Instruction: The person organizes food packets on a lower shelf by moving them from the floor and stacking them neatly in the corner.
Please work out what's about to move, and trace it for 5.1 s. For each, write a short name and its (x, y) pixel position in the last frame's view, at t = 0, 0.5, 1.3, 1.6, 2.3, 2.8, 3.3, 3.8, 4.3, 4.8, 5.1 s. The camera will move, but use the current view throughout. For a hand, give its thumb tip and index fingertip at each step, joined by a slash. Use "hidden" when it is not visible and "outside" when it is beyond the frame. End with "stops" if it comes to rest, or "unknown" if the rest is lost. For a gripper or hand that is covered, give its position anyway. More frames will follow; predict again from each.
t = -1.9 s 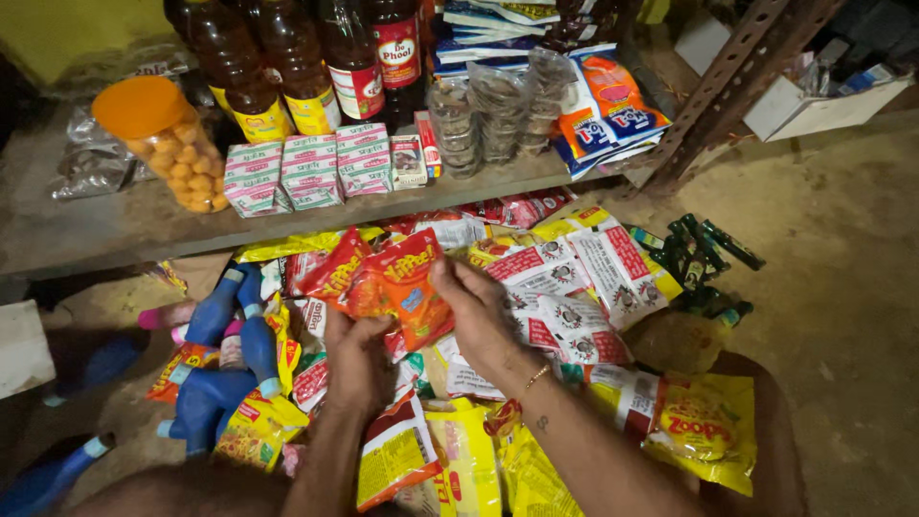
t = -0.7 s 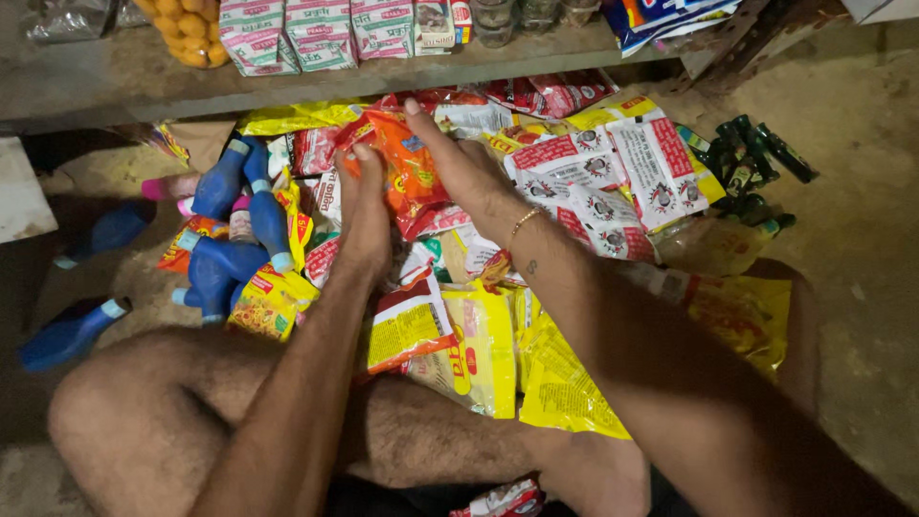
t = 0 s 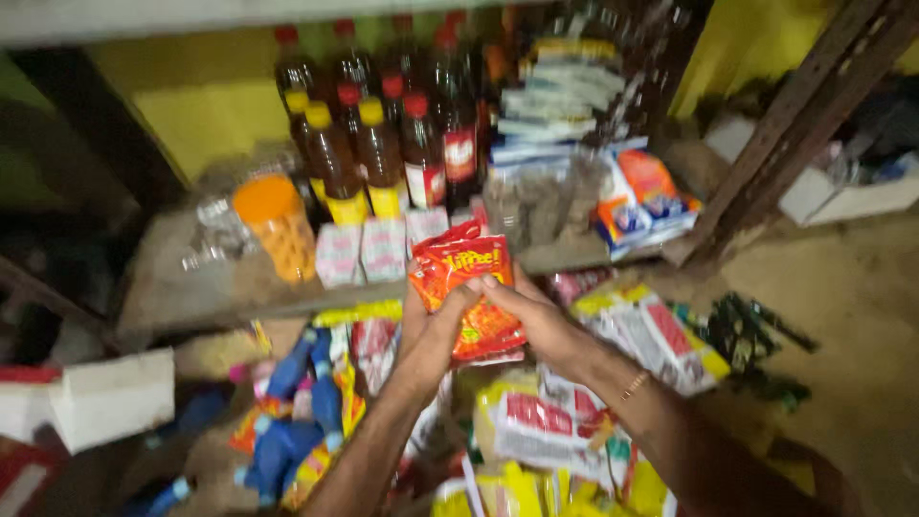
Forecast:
bunch of orange Yippee noodle packets: (467, 292) outside outside outside outside outside outside outside outside outside outside
left hand: (470, 285)/(453, 251) outside outside outside outside outside outside outside outside outside outside
right hand: (488, 280)/(470, 258) outside outside outside outside outside outside outside outside outside outside

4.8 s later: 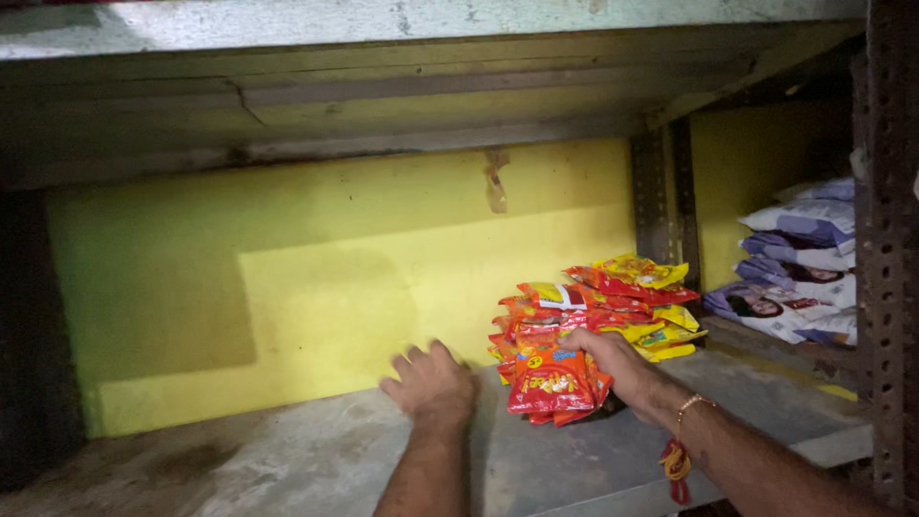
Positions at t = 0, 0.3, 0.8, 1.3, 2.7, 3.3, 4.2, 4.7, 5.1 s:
bunch of orange Yippee noodle packets: (554, 382) (557, 387) (559, 389) (560, 388) (532, 377) (538, 363) (480, 344) (483, 343) (485, 337)
left hand: (463, 364)/(436, 354) (498, 351)/(478, 360) (461, 353)/(434, 346) (475, 385)/(473, 373) (477, 368)/(463, 353) (540, 368)/(518, 339) (490, 352)/(453, 325) (494, 384)/(474, 344) (497, 383)/(480, 334)
right hand: (568, 339)/(562, 369) (573, 345)/(561, 370) (578, 351)/(578, 369) (577, 348)/(588, 367) (560, 377)/(555, 353) (566, 358)/(565, 334) (551, 385)/(559, 353) (553, 390)/(554, 369) (553, 387)/(554, 373)

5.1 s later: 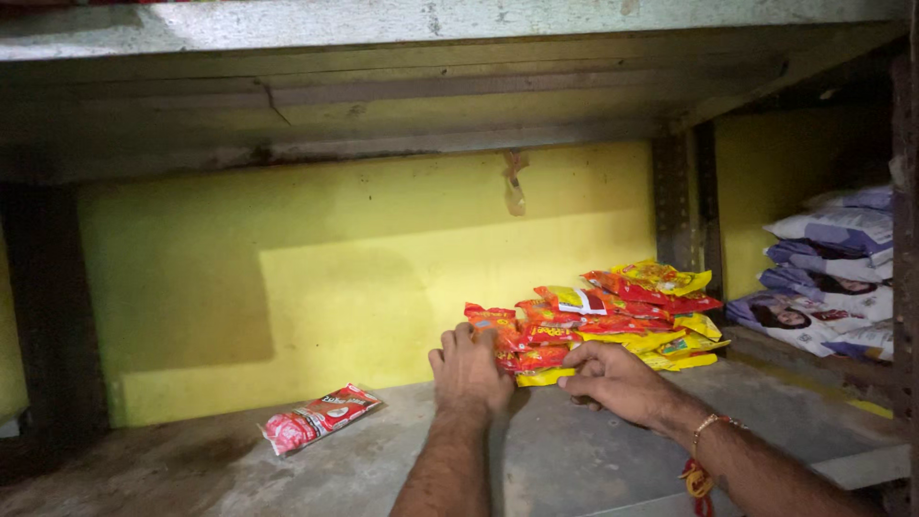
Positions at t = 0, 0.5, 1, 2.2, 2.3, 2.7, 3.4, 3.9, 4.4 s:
bunch of orange Yippee noodle packets: (495, 336) (507, 358) stops
left hand: (508, 382)/(491, 333) (547, 397)/(528, 347) outside outside outside outside outside outside outside
right hand: (564, 387)/(565, 373) (564, 415)/(570, 405) outside outside outside outside unknown

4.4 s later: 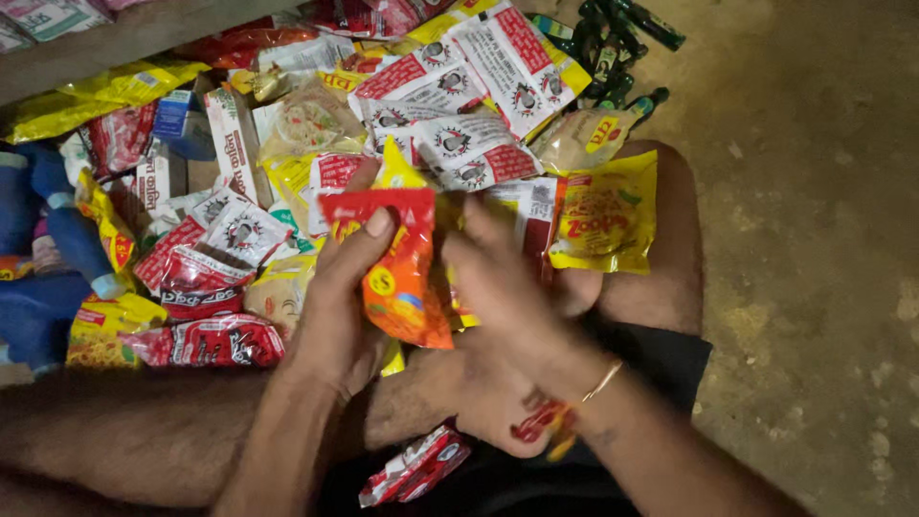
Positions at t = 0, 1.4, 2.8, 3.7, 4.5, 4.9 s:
left hand: (376, 220)/(388, 176) (254, 23)/outside unknown
right hand: (427, 224)/(413, 195) (329, 120)/(314, 19) unknown

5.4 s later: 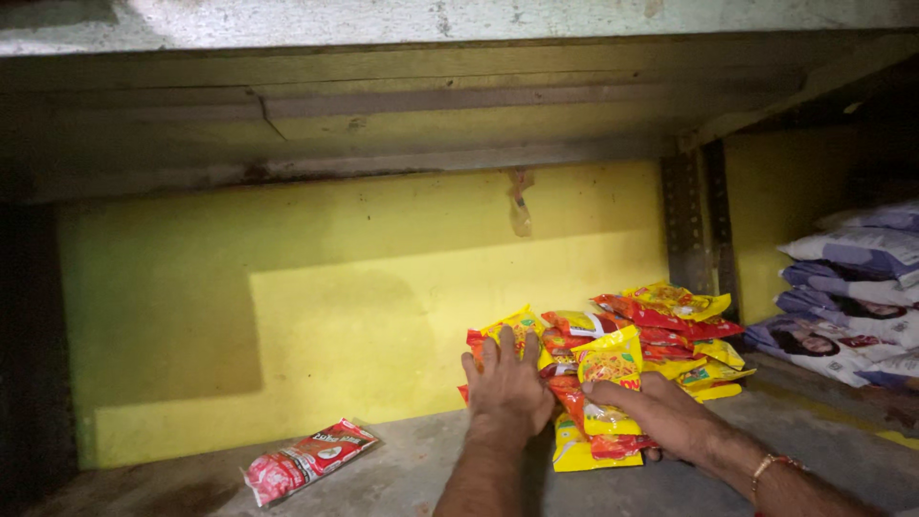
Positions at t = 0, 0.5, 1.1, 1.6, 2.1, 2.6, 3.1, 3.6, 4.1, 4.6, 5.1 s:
single orange Yippee noodle packet: (574, 409) (605, 421) (663, 340) (635, 338) (594, 429) (573, 417) (581, 421) (582, 421) (584, 403) (586, 383) (588, 363)
yellow noodle packet: (517, 335) (534, 348) (555, 361) stops
yellow noodle packet: (577, 449) (598, 459) (637, 368) (528, 304) (523, 334) (521, 326) (532, 331) (532, 328) (601, 331) (607, 321) (593, 315)
yellow noodle packet: (609, 376) (631, 374) (728, 335) (693, 341) (617, 390) (608, 397) (609, 390) (614, 393) (615, 403) (623, 409) (648, 368)
left hand: (543, 391)/(527, 330) (543, 398)/(522, 321) (629, 375)/(634, 350) (527, 318)/(507, 301) (528, 364)/(506, 328) (547, 370)/(543, 329) (564, 364)/(516, 316) (540, 349)/(522, 321) (607, 346)/(594, 330) (610, 333)/(584, 292) (608, 392)/(592, 369)
right hand: (592, 389)/(600, 421) (620, 386)/(615, 394) (707, 347)/(690, 327) (669, 358)/(667, 353) (605, 414)/(609, 405) (602, 422)/(596, 403) (599, 415)/(613, 414) (606, 416)/(629, 416) (598, 437)/(599, 384) (607, 434)/(600, 410) (635, 399)/(623, 378)

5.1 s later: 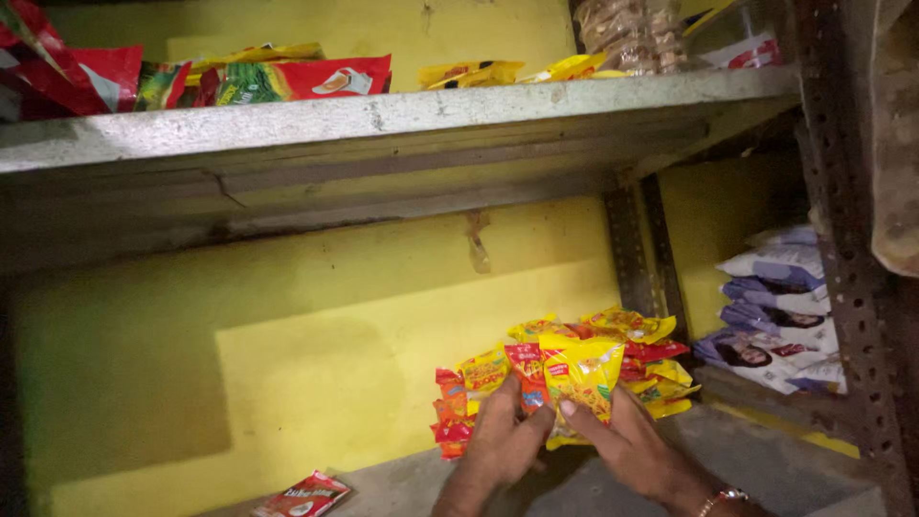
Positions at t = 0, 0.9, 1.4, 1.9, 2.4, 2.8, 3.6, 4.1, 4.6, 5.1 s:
single orange Yippee noodle packet: (528, 376) (472, 359) (485, 349) (490, 347) (485, 351) (487, 346) (487, 356) stops
yellow noodle packet: (582, 376) (544, 393) (541, 387) (544, 394) (540, 390) (541, 398) (542, 388) (536, 343) (389, 386) (422, 426)
left hand: (546, 403)/(534, 382) (478, 368)/(448, 348) (487, 374)/(474, 338) (503, 384)/(480, 342) (475, 378)/(464, 349) (494, 392)/(486, 359) (496, 392)/(475, 345) (527, 349)/(523, 347) (376, 389)/(367, 406) (412, 415)/(385, 412)
right hand: (570, 406)/(561, 387) (543, 424)/(558, 418) (541, 420)/(553, 410) (542, 425)/(548, 408) (556, 428)/(574, 369) (553, 436)/(570, 379) (544, 421)/(550, 376) (547, 392)/(566, 373) (551, 413)/(566, 391) (547, 416)/(565, 395)

